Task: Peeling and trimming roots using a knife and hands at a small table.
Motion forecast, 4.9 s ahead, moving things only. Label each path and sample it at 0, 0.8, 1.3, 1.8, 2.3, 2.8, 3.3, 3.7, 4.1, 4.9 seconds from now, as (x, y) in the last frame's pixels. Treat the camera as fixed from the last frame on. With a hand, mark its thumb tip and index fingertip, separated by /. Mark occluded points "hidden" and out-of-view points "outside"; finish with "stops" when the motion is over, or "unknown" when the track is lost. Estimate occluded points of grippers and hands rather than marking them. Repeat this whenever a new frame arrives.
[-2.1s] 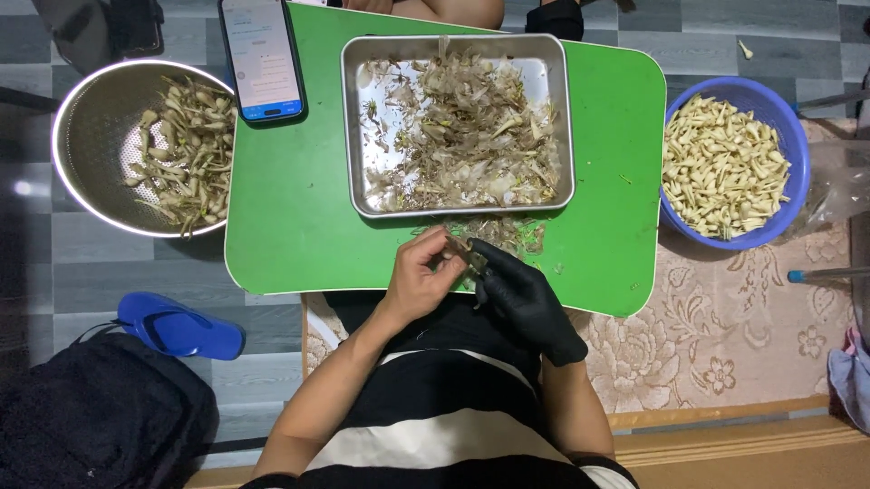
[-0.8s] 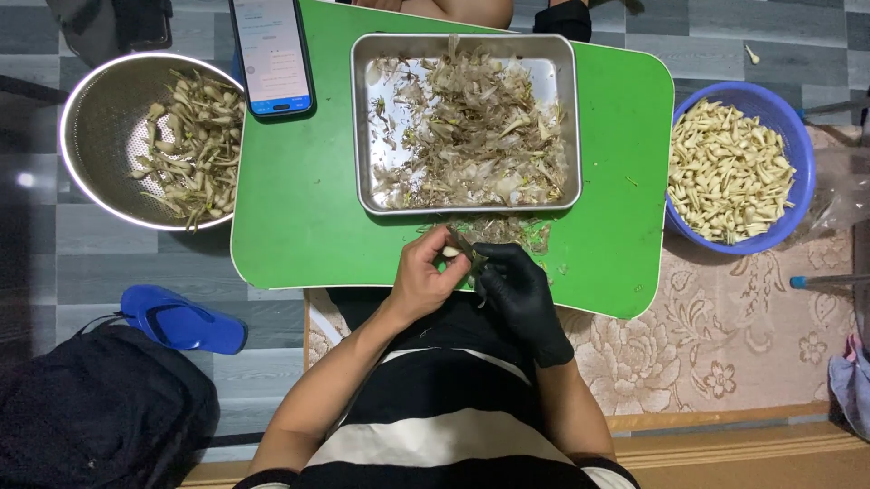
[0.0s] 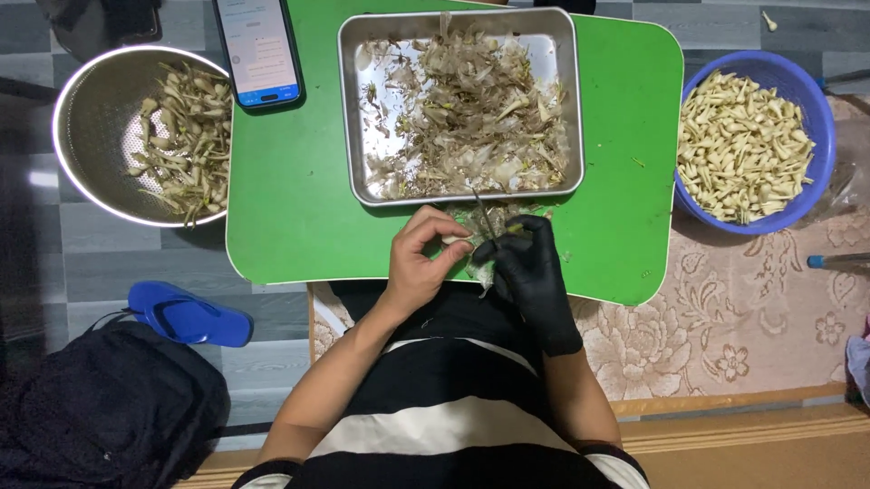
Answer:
yellow-handled knife: (489, 234) (533, 261) (506, 254) (500, 284) (492, 293) (624, 234) (572, 254) (521, 268) (509, 260) (479, 252)
small pale root: (457, 240) (477, 253) (471, 259) (466, 264) (473, 257) hidden hidden hidden hidden hidden
slender pale root: hidden hidden hidden hidden hidden hidden (409, 169) (459, 211) (473, 246) (461, 240)
left hand: (472, 242)/(467, 237) (475, 256)/(478, 249) (487, 259)/(485, 245) (471, 304)/(447, 248) (491, 316)/(492, 286) (416, 171)/(421, 174) (423, 179)/(423, 162) (448, 213)/(445, 192) (481, 255)/(475, 213) (470, 245)/(472, 235)
right hand: (499, 250)/(513, 225) (505, 253)/(517, 259) (477, 260)/(493, 256) (468, 279)/(465, 245) (468, 301)/(475, 278) (667, 208)/(626, 187) (565, 244)/(531, 233) (518, 270)/(489, 237) (474, 259)/(478, 258) (498, 273)/(482, 231)

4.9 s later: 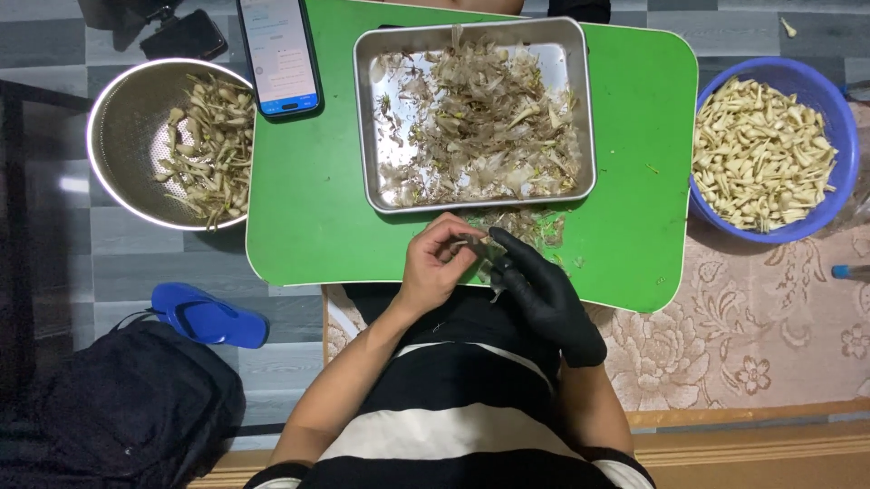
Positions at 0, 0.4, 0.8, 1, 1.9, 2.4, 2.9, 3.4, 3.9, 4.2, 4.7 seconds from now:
yellow-handled knife: (489, 254) (485, 253) (495, 253) (496, 257) (504, 273) (500, 260) (482, 255) (475, 246) stops
slender pale root: (472, 242) (468, 242) (478, 242) (476, 243) (468, 255) (462, 242) (454, 240) (448, 243) (453, 242) (455, 244) (459, 250)
left hand: (481, 247)/(483, 236) (477, 249)/(479, 234) (479, 246)/(478, 239) (478, 243)/(480, 239) (469, 249)/(474, 254) (471, 247)/(467, 238) (470, 246)/(461, 240) (471, 246)/(459, 244) (472, 244)/(466, 239) (475, 246)/(468, 240) (477, 250)/(473, 242)

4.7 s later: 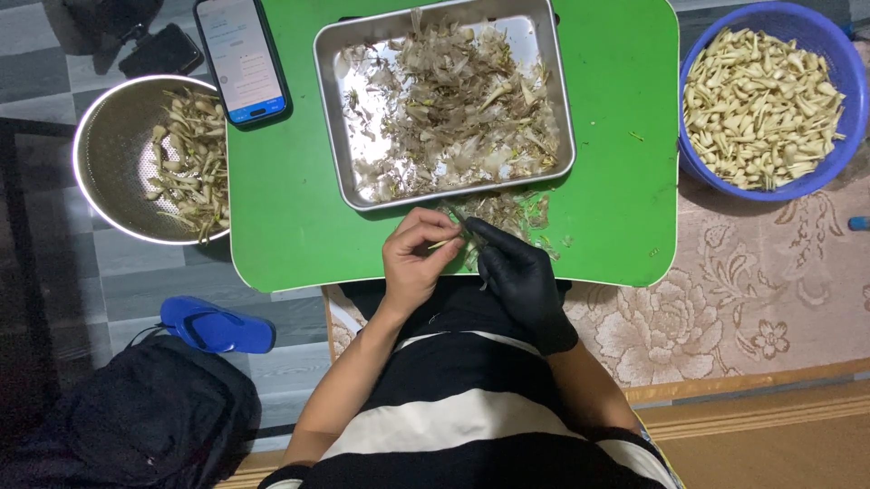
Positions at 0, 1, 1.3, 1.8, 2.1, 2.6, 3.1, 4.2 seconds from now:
yellow-handled knife: (466, 235) (484, 236) (493, 273) (473, 247) (471, 243) (483, 267) stops
slender pale root: (446, 242) (450, 222) (458, 232) (459, 234) (461, 235) (460, 237) (458, 230) (453, 231)
left hand: (465, 240)/(459, 233) (455, 232)/(455, 211) (456, 237)/(453, 227) (463, 242)/(458, 233) (462, 239)/(459, 230) (456, 234)/(456, 226) (467, 240)/(455, 226) (450, 227)/(450, 223)

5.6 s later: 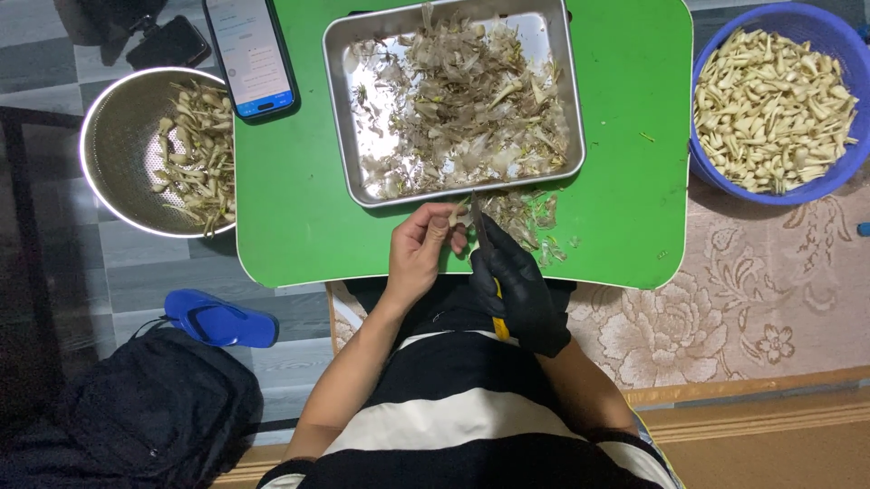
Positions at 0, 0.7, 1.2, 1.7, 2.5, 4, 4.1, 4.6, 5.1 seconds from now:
yellow-handled knife: (489, 266) (500, 259) (468, 255) (458, 246) (472, 242) (492, 283) (495, 282) (508, 259) (463, 243)
slender pale root: (455, 217) (433, 226) (435, 230) (434, 232) (436, 221) (447, 221) (444, 222) (433, 222) (430, 227)
left hand: (443, 215)/(460, 214) (454, 234)/(443, 222) (451, 235)/(444, 225) (454, 236)/(442, 232) (446, 227)/(437, 216) (452, 228)/(447, 217) (450, 227)/(443, 217) (445, 227)/(433, 219) (449, 232)/(432, 228)
right hand: (496, 252)/(485, 213) (507, 246)/(496, 205) (472, 272)/(462, 228) (471, 269)/(453, 235) (477, 265)/(472, 218) (487, 257)/(468, 223) (492, 255)/(474, 220) (514, 239)/(510, 199) (477, 264)/(463, 227)

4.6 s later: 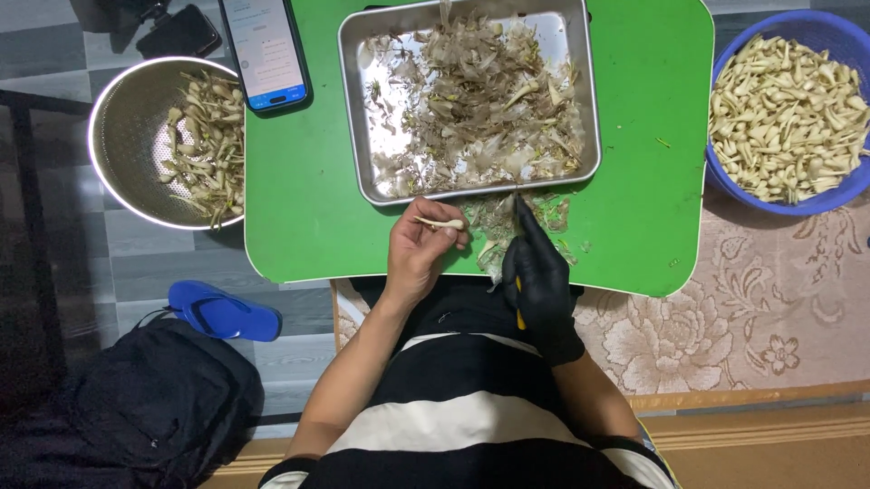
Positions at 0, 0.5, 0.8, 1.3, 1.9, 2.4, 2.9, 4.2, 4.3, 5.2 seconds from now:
yellow-handled knife: (518, 262) (472, 245) (472, 243) (497, 248) (508, 244) (477, 239) (479, 248) (503, 257) (503, 258) (544, 221)
slender pale root: (443, 223) (441, 228) (442, 233) (455, 240) (464, 240) (456, 243) (452, 245) (454, 244) (454, 244) (471, 251)
left hand: (456, 229)/(444, 220) (459, 234)/(442, 229) (462, 235)/(445, 233) (467, 244)/(452, 244) (466, 231)/(470, 243) (473, 242)/(469, 240) (472, 247)/(471, 237) (474, 246)/(477, 235) (473, 247)/(476, 234) (489, 248)/(487, 245)
right hand: (525, 243)/(522, 202) (486, 267)/(473, 228) (487, 266)/(473, 226) (506, 253)/(494, 216) (516, 252)/(506, 212) (499, 266)/(483, 229) (499, 266)/(480, 233) (495, 263)/(482, 232) (494, 261)/(480, 233) (528, 243)/(522, 235)

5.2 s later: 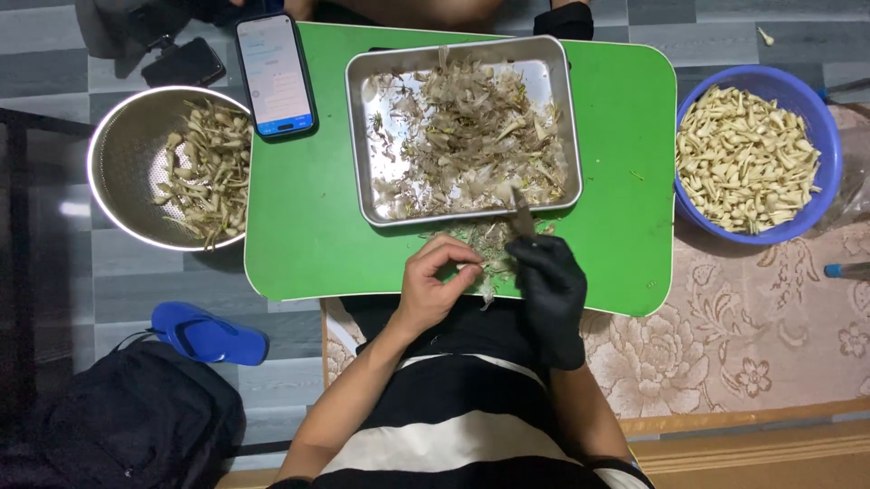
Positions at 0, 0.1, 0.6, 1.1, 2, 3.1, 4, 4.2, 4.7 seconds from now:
yellow-handled knife: (531, 240) (537, 236) (506, 249) (650, 224) (627, 229) (616, 231) (612, 230) (610, 240) (513, 264)
small unpeeled root: hidden hidden hidden hidden hidden hidden (480, 144) (471, 168) (483, 243)
pile of papery root peels: (477, 137) (477, 137) (477, 137) (477, 137) (499, 140) (455, 143) (474, 141) stops
left hand: (482, 265)/(480, 263) (485, 268)/(484, 263) (486, 271)/(477, 241) (476, 261)/(471, 244) (452, 104)/(466, 93) (415, 114)/(424, 100) (474, 151)/(492, 133) (489, 177)/(478, 148) (484, 247)/(479, 228)
right hand: (517, 261)/(512, 253) (528, 258)/(521, 240) (489, 274)/(487, 263) (710, 221)/(681, 199) (647, 226)/(626, 223) (637, 229)/(615, 222) (617, 232)/(624, 200) (615, 242)/(636, 191) (517, 281)/(508, 241)

